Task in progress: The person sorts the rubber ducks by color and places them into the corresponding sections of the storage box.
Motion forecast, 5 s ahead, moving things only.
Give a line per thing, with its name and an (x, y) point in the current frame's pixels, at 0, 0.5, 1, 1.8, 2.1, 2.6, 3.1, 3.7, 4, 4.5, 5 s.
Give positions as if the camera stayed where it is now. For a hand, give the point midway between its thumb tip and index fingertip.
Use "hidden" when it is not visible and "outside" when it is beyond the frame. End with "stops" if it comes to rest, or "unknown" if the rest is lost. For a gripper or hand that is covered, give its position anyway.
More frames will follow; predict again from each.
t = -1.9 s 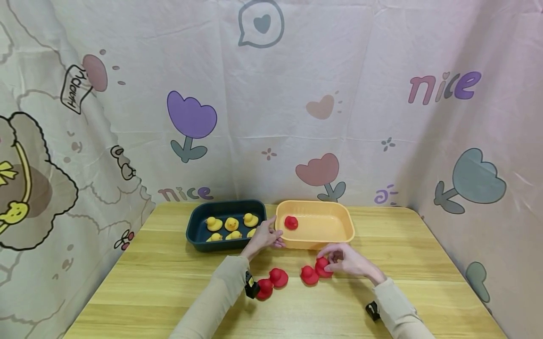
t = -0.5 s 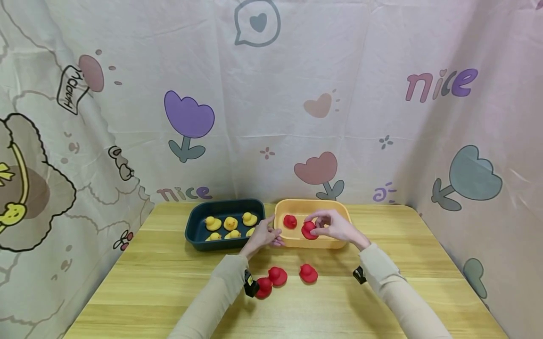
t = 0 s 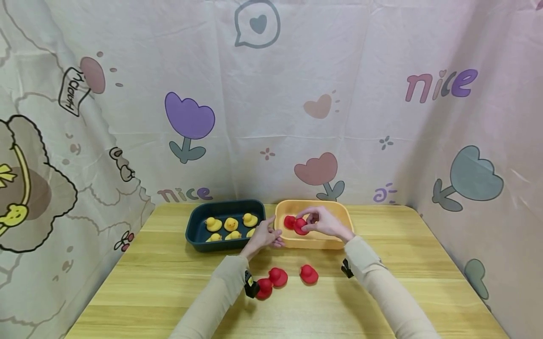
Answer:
red rubber duck: (301, 227) (296, 229) (294, 231) (291, 235) stops
right hand: (294, 227) (290, 229) (288, 231) (292, 230) (295, 233) (300, 243) (305, 256) (306, 264) (306, 267) (305, 272) (302, 275)

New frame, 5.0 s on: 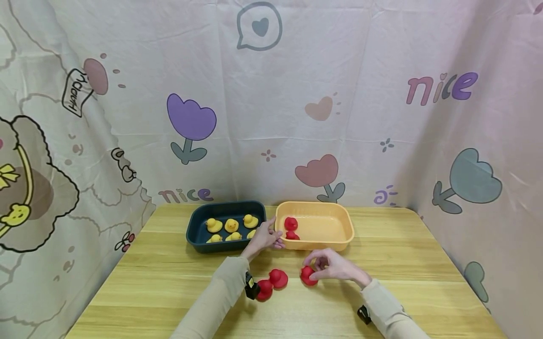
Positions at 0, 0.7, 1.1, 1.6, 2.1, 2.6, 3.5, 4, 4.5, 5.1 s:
red rubber duck: (309, 276) (308, 276) (309, 275) (309, 274) (309, 270) (308, 260) (306, 228) (308, 220) stops
right hand: (302, 276) (301, 277) (300, 277) (301, 276) (302, 271) (301, 261) (299, 228) (302, 220) stops

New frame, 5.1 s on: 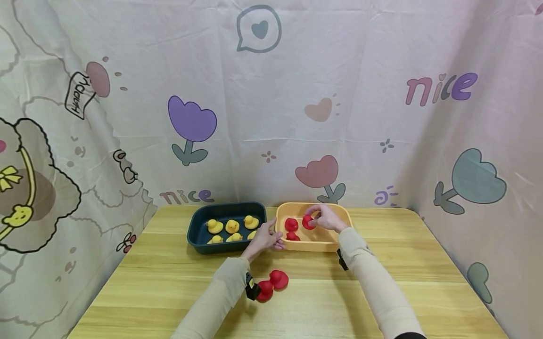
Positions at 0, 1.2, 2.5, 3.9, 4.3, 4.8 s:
right hand: (302, 223) (307, 236) (295, 264) (272, 276) (270, 277) (269, 279)

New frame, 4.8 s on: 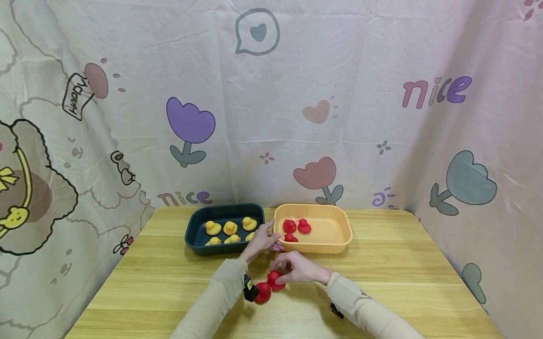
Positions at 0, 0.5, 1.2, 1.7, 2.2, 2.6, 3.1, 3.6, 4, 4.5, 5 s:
red rubber duck: (277, 281) (279, 279) (290, 275) (294, 263) (304, 246) (309, 233) (309, 234) (309, 236) stops
right hand: (267, 280) (270, 279) (282, 275) (288, 264) (298, 246) (304, 233) (304, 233) (304, 237) (304, 235) (305, 241) (302, 256)

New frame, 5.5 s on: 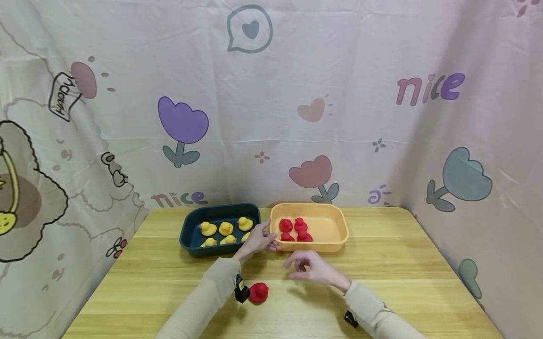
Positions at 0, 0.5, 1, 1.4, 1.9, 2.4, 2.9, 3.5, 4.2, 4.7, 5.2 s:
red rubber duck: (259, 293) (259, 293) (259, 293) (258, 293) (263, 292) (269, 287) (277, 279) (286, 267) (300, 243) (308, 233) (316, 225)
right hand: (282, 276) (265, 286) (255, 292) (253, 295) (259, 293) (265, 290) (273, 282) (284, 269) (298, 244) (307, 234) (314, 226)

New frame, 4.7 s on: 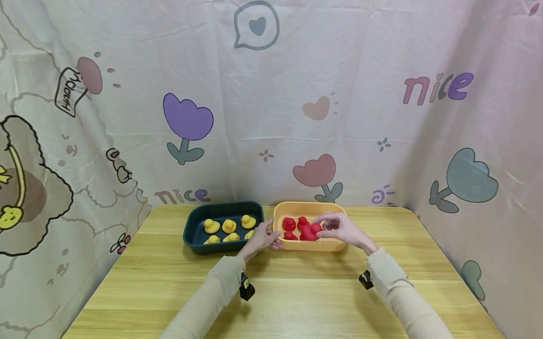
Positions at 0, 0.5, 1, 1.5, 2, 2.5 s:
red rubber duck: (312, 232) (320, 224) (322, 221) (322, 220) (320, 221) (321, 226)
right hand: (311, 233) (318, 225) stops

